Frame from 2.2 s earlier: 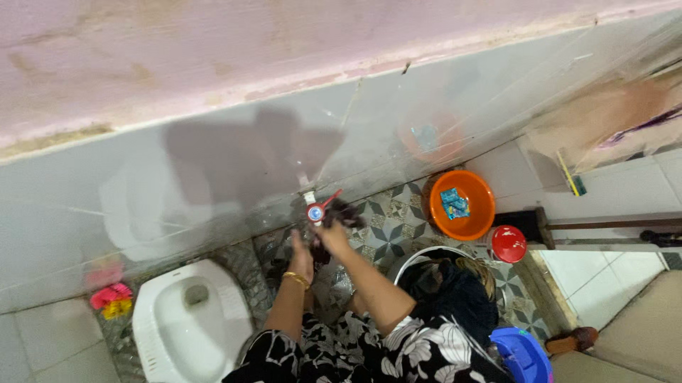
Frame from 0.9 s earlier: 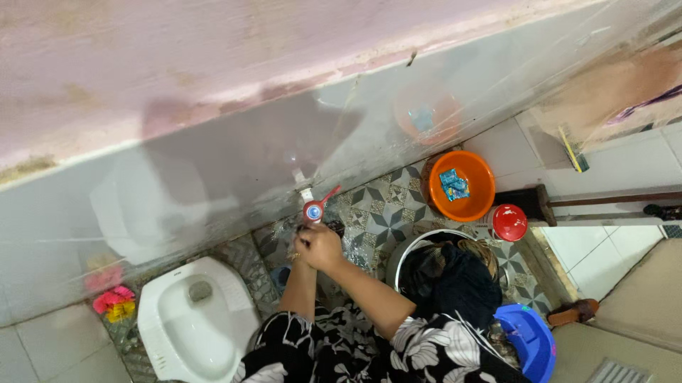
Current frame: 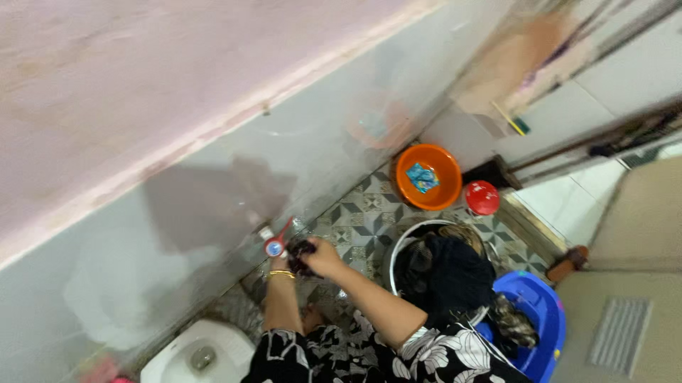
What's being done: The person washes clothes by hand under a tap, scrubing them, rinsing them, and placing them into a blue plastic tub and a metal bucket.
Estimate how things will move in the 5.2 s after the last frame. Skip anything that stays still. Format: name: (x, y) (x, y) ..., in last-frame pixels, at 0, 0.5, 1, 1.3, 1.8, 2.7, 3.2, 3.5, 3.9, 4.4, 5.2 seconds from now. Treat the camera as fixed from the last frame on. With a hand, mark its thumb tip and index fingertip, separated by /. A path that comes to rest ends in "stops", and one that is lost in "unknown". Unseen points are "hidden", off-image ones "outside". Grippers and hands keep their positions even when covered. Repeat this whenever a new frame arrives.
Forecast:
maroon patterned cloth: (302, 257) (300, 273) (310, 283) (283, 276) (309, 262) (300, 262) (305, 272) (300, 266) (289, 267) (301, 256) (334, 307)
left hand: (287, 228)/(292, 229) (283, 243)/(285, 259) (292, 267)/(298, 267) (263, 262)/(280, 259) (280, 238)/(301, 255) (281, 252)/(292, 249) (273, 270)/(295, 260) (276, 248)/(291, 240) (264, 247)/(280, 244) (271, 253)/(292, 233) (277, 263)/(300, 255)
right hand: (303, 258)/(299, 248) (314, 233)/(308, 249) (282, 243)/(300, 229) (285, 280)/(277, 271) (312, 236)/(310, 252) (307, 246)/(303, 263) (294, 266)/(298, 244) (308, 282)/(313, 253) (310, 279)/(310, 270) (300, 278)/(297, 254) (369, 326)/(360, 311)

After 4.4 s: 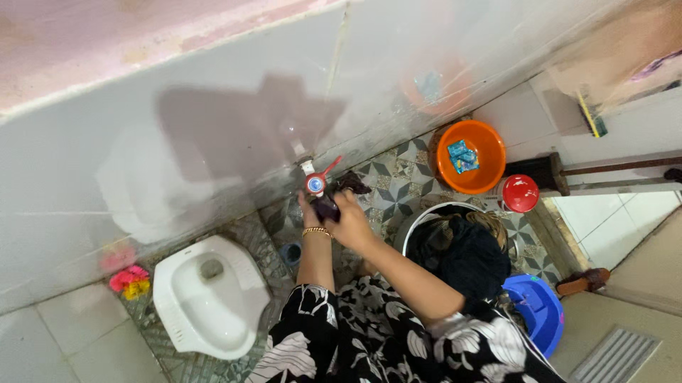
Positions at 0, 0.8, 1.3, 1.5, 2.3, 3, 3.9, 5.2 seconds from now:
maroon patterned cloth: (331, 202) (351, 255) (347, 225) (343, 245) (318, 224) (354, 211) (355, 189) (386, 197)
left hand: (302, 190)/(327, 178) (305, 202)/(327, 201) (342, 217)/(353, 216) (339, 250)/(359, 246) (333, 244)/(319, 228) (359, 198)/(375, 204) (358, 181)/(368, 180) (422, 250)/(433, 234)
right hand: (327, 221)/(332, 198) (387, 287)/(382, 270) (387, 185)/(380, 180) (373, 219)/(353, 243) (315, 195)/(321, 182) (408, 198)/(400, 192) (367, 155)/(379, 146) (389, 168)/(380, 175)

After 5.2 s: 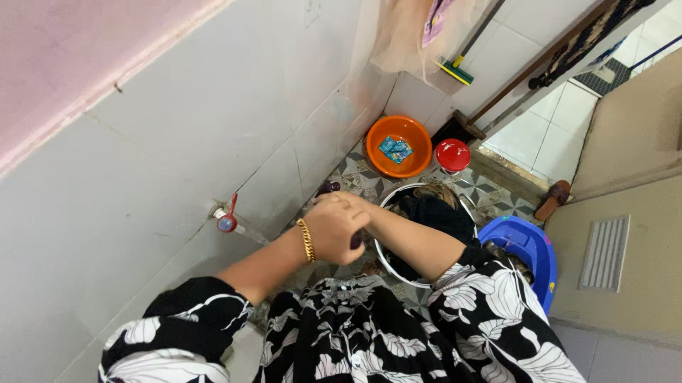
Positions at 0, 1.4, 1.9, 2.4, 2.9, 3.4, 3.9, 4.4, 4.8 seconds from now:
maroon patterned cloth: (343, 218) (487, 239) (475, 235) stops
black cloth: (516, 296) (516, 296) (516, 296) (516, 296) (516, 296) (516, 296) (507, 304) (569, 308) (576, 219)
brown and beige patterned cloth: (514, 264) (514, 264) (514, 264) (514, 264) (503, 298) (473, 331) (480, 333) stops
left hand: (361, 242)/(359, 224) (485, 232)/(468, 222) (477, 248)/(472, 242) (501, 267)/(502, 267) (487, 278)/(488, 279) (490, 278)/(490, 278) (488, 279)/(488, 280) (514, 268)/(514, 269) (530, 224)/(525, 215)
right hand: (320, 194)/(317, 204) (574, 235)/(571, 225) (492, 285)/(486, 277) (492, 307)/(494, 307) (480, 292)/(491, 280) (465, 327)/(463, 326) (478, 316)/(484, 314) (559, 328)/(557, 329) (551, 250)/(552, 239)

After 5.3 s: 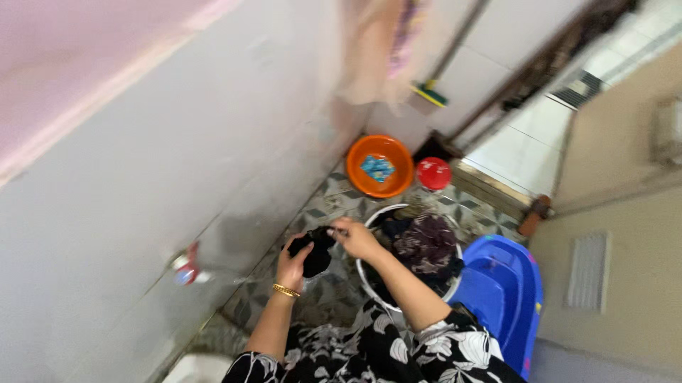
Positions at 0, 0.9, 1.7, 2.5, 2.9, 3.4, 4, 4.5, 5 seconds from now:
black cloth: (314, 250) (248, 307) (243, 312) (243, 328) (244, 316) (245, 316) (234, 341) (246, 323) (259, 298)
left hand: (310, 247)/(306, 239) (229, 291)/(228, 287) (242, 303)/(255, 292) (244, 341)/(212, 336) (256, 312)/(242, 310) (261, 320)/(251, 304) (248, 326)/(240, 327) (265, 326)/(249, 312) (249, 297)/(247, 284)
right hand: (331, 233)/(332, 229) (236, 288)/(243, 282) (287, 287)/(285, 272) (250, 323)/(237, 316) (254, 304)/(251, 301) (240, 299)/(243, 295) (251, 328)/(238, 319) (255, 312)/(253, 310) (275, 266)/(267, 259)

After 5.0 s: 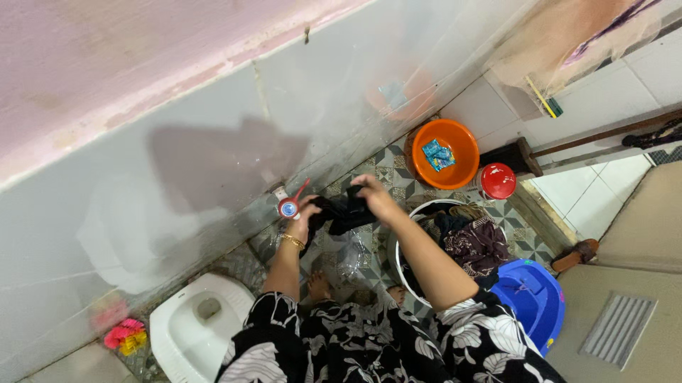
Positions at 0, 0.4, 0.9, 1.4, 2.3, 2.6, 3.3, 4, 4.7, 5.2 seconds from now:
black cloth: (339, 213) (304, 232) (282, 218) (312, 209) (308, 219) (316, 227) (304, 235) (324, 214) (300, 229) (299, 207)
left hand: (320, 209)/(317, 197) (296, 213)/(290, 210) (302, 222)/(300, 212) (284, 187)/(303, 178) (275, 218)/(293, 219) (300, 205)/(313, 204) (291, 228)/(299, 223) (305, 207)/(323, 224) (282, 213)/(295, 211) (265, 205)/(283, 189)
right hand: (359, 194)/(354, 185) (301, 213)/(303, 206) (284, 198)/(295, 192) (311, 240)/(309, 228) (294, 232)/(300, 211) (320, 229)/(320, 219) (286, 223)/(296, 214) (337, 203)/(337, 199) (291, 205)/(300, 203) (289, 202)/(295, 200)

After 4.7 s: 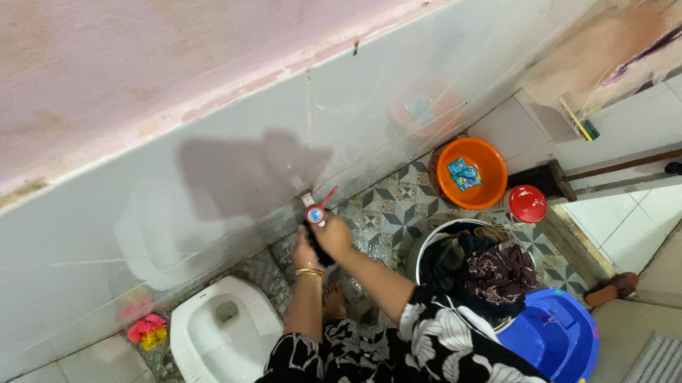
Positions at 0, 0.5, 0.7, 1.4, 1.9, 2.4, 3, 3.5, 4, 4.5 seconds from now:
black cloth: (319, 244) (318, 222) (313, 241) (347, 232) (342, 240) (335, 240) (305, 235) (312, 223) (317, 229) (277, 217)
left hand: (301, 228)/(313, 225) (285, 220)/(301, 204) (292, 238)/(308, 233) (323, 202)/(330, 209) (309, 230)/(333, 235) (316, 219)/(324, 217) (272, 236)/(295, 237) (287, 210)/(302, 210) (294, 217)/(304, 211) (254, 209)/(242, 218)
right hand: (310, 220)/(318, 217) (308, 217)/(314, 215) (308, 211)/(308, 221) (365, 215)/(362, 218) (319, 224)/(333, 209) (341, 229)/(342, 224) (300, 207)/(293, 214) (321, 224)/(320, 225) (334, 237)/(324, 214) (295, 228)/(302, 213)

